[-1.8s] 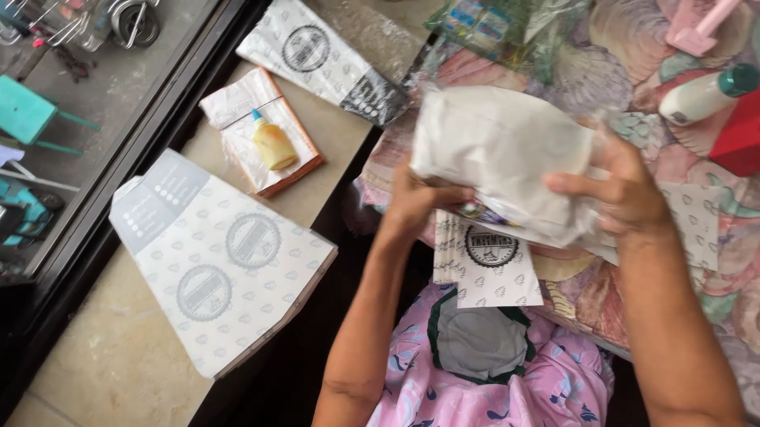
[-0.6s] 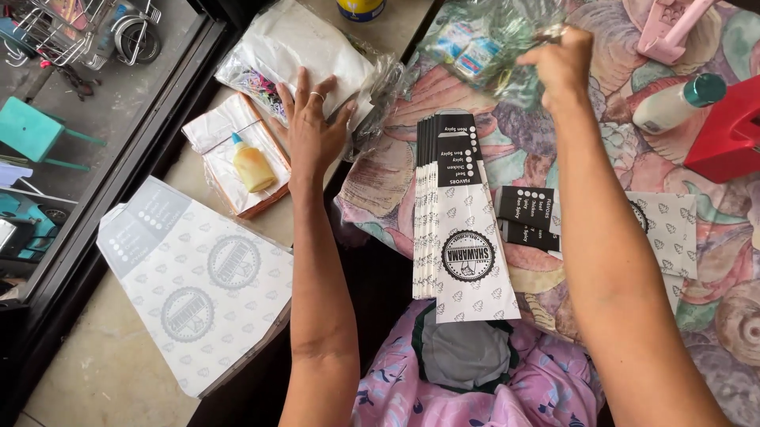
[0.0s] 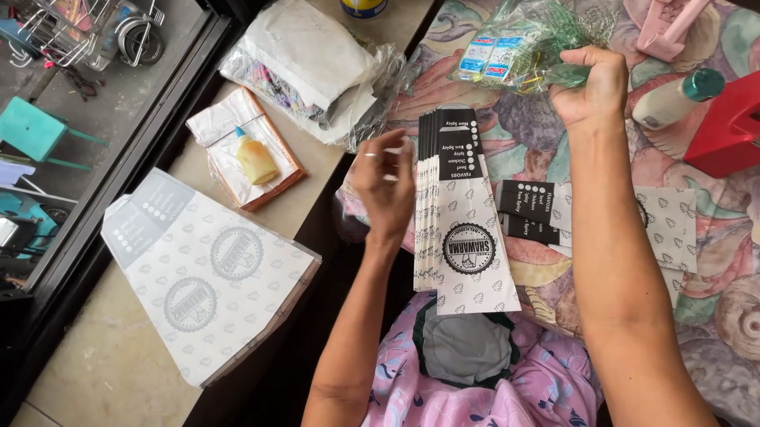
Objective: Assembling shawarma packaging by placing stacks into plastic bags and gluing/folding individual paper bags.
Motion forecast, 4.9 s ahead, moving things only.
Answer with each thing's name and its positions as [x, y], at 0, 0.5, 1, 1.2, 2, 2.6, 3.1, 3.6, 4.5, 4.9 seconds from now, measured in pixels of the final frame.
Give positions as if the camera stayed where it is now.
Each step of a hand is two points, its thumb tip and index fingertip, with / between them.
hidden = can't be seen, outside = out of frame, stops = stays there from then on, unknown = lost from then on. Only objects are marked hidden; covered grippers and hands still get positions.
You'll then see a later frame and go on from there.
clear plastic bag of white papers: [311, 71] [311, 71] [311, 71] [311, 71] [418, 104] [448, 115] [486, 131] [444, 238] [308, 73] [308, 73]
green plastic bag of small packets: [534, 50] [524, 78] [497, 56] [496, 76] stops
black and white shawarma paper bag: [549, 235] [549, 235] [549, 235] [549, 235] [549, 235] [549, 235] [549, 235] [549, 235] [549, 235] [581, 245]
left hand: [409, 143]/[401, 133] [446, 121]/[452, 91] [338, 140]/[327, 153] [338, 132]/[351, 149] [371, 161]/[301, 83] [418, 200]/[411, 160] [405, 203]/[387, 207] [392, 214]/[391, 201] [438, 147]/[447, 135] [526, 218]/[554, 187]
right hand: [568, 58]/[589, 60] [552, 62]/[575, 70] [531, 67]/[562, 30] [524, 66]/[543, 32] [402, 106]/[424, 95] [442, 169]/[442, 165] [476, 174]/[494, 142] [453, 303]/[431, 286] [662, 269]/[673, 257] [670, 258]/[680, 244]

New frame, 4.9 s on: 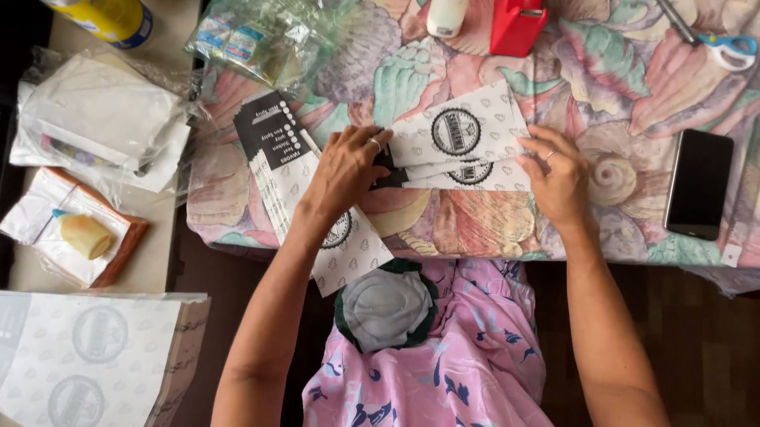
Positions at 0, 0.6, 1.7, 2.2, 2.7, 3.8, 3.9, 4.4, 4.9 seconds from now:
black and white shawarma paper bag: [445, 176] [516, 188] [504, 227] [531, 267] [536, 275] [518, 223] [518, 222] [510, 223] [507, 224]
left hand: [384, 173]/[391, 135] [450, 215]/[457, 216] [454, 273]/[461, 265] [449, 251]/[455, 235] [452, 247]/[453, 245] [437, 243]/[444, 234] [437, 242]/[444, 233] [465, 273]/[486, 248] [464, 271]/[481, 246]
right hand: [518, 154]/[519, 138] [584, 210]/[588, 203] [526, 249]/[527, 242] [567, 263]/[570, 247] [575, 266]/[572, 252] [556, 247]/[552, 250] [557, 246]/[552, 251] [548, 243]/[548, 251] [544, 243]/[545, 249]

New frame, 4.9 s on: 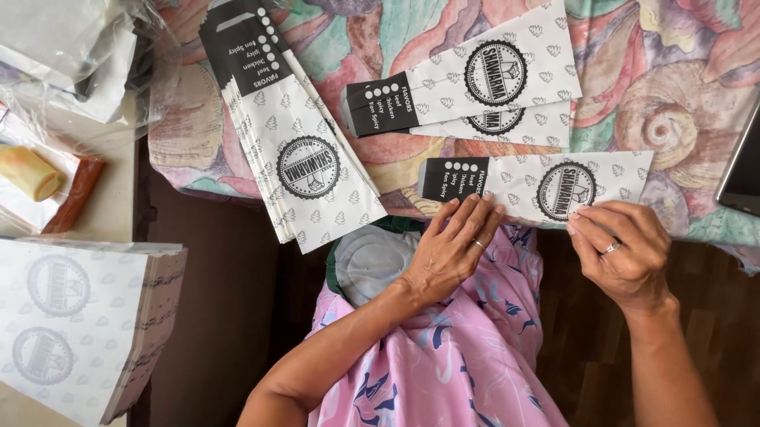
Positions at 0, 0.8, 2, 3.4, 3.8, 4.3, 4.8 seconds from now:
left hand: [476, 236]/[499, 209] [429, 205]/[438, 190] [442, 227]/[474, 197] [468, 194]/[473, 162] [496, 203]/[492, 183] [464, 198]/[461, 172] [442, 193]/[437, 166]
right hand: [574, 210]/[575, 218] [572, 220]/[578, 217] [528, 175]/[521, 163] [535, 196]/[574, 128] stops

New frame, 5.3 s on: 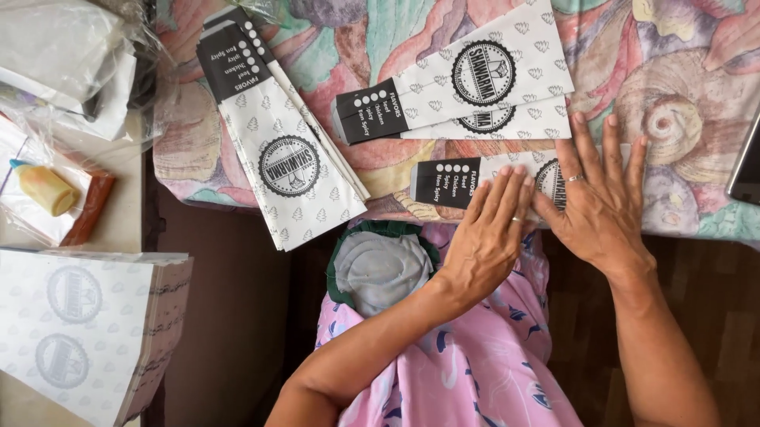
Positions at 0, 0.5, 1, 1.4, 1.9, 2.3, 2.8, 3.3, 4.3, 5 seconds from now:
black and white shawarma paper bag: [522, 184] [525, 186] [528, 185] [526, 185] [532, 184] [539, 182] [545, 152] [542, 150] [536, 148] [532, 148]
left hand: [530, 225]/[531, 179] [499, 219]/[476, 166] [502, 216]/[447, 158] [484, 220]/[490, 190] [462, 205]/[473, 201] [473, 183]/[471, 183] [456, 107]/[455, 107] [462, 180]/[468, 178] [461, 191]/[492, 156] [459, 187]/[490, 162]
right hand: [531, 193]/[560, 132] [532, 195]/[563, 125] [530, 196]/[562, 129] [533, 205]/[573, 135] [534, 227]/[557, 192] [502, 251]/[510, 225] [474, 246]/[486, 206] [487, 218]/[493, 189] [599, 172]/[610, 141] [506, 178]/[508, 133]

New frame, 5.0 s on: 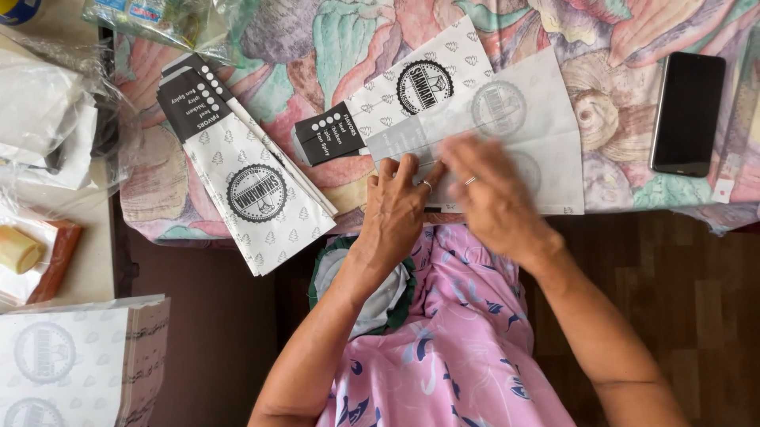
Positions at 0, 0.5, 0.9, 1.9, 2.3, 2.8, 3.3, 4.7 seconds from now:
black and white shawarma paper bag: [477, 148] [476, 150] [474, 151] [483, 157] [491, 175] stops
left hand: [419, 192]/[444, 166] [440, 171]/[445, 145] [407, 173]/[385, 181] [426, 119]/[421, 123] [446, 162]/[451, 165] [446, 205]/[448, 203] [443, 202]/[447, 197] [441, 208]/[450, 196]
right hand: [458, 178]/[454, 138] [489, 146]/[492, 104] [482, 152]/[497, 101] [428, 227]/[430, 170] [494, 186]/[516, 144] [505, 202]/[501, 193] [507, 207]/[501, 198] [511, 196]/[513, 195]

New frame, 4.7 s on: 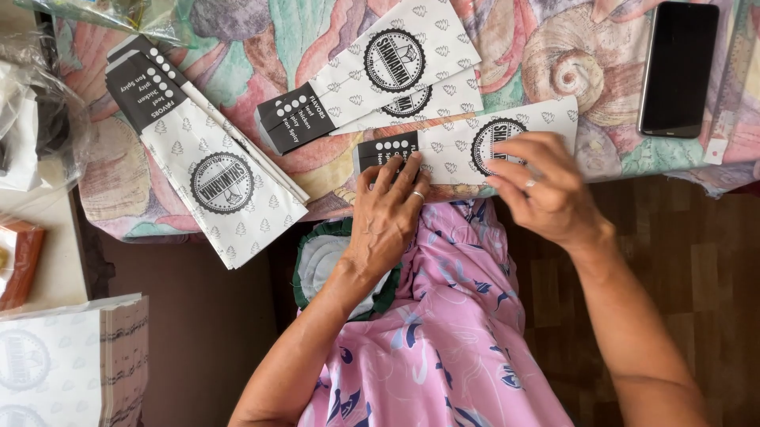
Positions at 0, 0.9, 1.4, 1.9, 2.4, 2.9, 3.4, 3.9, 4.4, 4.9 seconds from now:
black and white shawarma paper bag: [469, 151] [466, 150] [462, 151] [462, 152] [460, 150] [461, 149] [461, 150] [462, 152] [457, 153] [472, 185]
left hand: [417, 188]/[426, 175] [416, 194]/[426, 175] [413, 190]/[423, 179] [476, 161]/[474, 135] [379, 161]/[360, 130] [421, 181]/[423, 144] [402, 143]/[387, 138] [427, 176]/[436, 138] [390, 176]/[373, 145] [337, 138]/[324, 103]
right hand: [488, 171]/[491, 170] [506, 150]/[496, 114] [493, 150]/[497, 101] [478, 167]/[478, 109] [474, 169]/[480, 107] [475, 170]/[479, 107] [475, 170]/[482, 108] [473, 170]/[480, 108] [475, 173]/[480, 109] [528, 187]/[487, 166]

